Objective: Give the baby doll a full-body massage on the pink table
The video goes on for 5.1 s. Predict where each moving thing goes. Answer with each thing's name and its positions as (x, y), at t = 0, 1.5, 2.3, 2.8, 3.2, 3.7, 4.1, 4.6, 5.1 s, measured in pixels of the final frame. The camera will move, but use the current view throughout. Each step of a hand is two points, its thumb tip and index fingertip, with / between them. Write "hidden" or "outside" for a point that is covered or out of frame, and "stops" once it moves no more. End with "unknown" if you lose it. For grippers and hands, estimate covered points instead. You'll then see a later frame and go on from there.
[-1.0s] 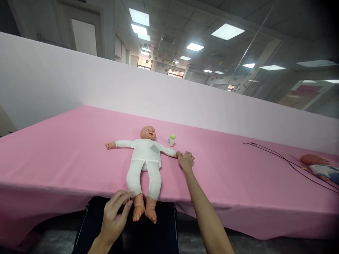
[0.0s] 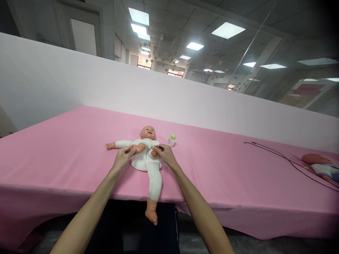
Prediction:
left hand: (138, 146)/(139, 150) (119, 199)/(119, 193) (138, 151)/(138, 151) (117, 198)/(120, 193) (139, 147)/(140, 150) (115, 209)/(118, 201) (130, 166)/(132, 164) (126, 174)/(128, 173) (129, 219)/(129, 209)
right hand: (153, 146)/(155, 151) (177, 141)/(180, 148) (158, 144)/(159, 147) (177, 143)/(179, 150) (153, 149)/(154, 151) (178, 147)/(180, 152) (167, 139)/(168, 143) (172, 139)/(173, 144) (181, 150)/(183, 152)

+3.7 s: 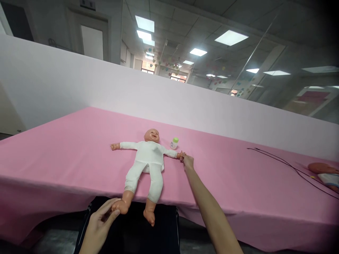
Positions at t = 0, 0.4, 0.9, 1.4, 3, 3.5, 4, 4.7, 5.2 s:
left hand: (120, 209)/(122, 202) (135, 167)/(136, 165) (131, 175)/(132, 174) (133, 219)/(132, 209) (148, 146)/(145, 147) (125, 137)/(124, 139) (147, 150)/(146, 148) (135, 138)/(133, 138) (140, 142)/(138, 141)
right hand: (181, 150)/(182, 155) (171, 142)/(171, 146) (175, 142)/(176, 147) (184, 154)/(186, 156) (161, 157)/(160, 154) (166, 213)/(166, 199) (154, 159)/(154, 156) (166, 182)/(164, 173) (164, 167)/(163, 161)

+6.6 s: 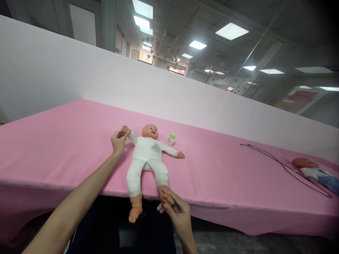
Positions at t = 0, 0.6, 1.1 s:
left hand: (129, 132)/(127, 132) (132, 134)/(130, 133) (116, 136)/(114, 139)
right hand: (162, 200)/(161, 188) (162, 181)/(163, 171) (149, 223)/(153, 211)

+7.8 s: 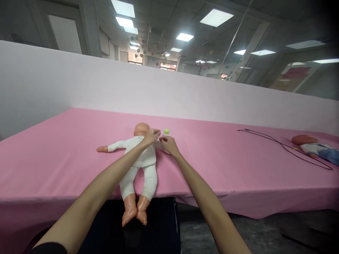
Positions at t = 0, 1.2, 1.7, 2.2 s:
right hand: (160, 139)/(158, 142) (146, 134)/(148, 127) (132, 141)/(138, 129) (147, 141)/(145, 138)

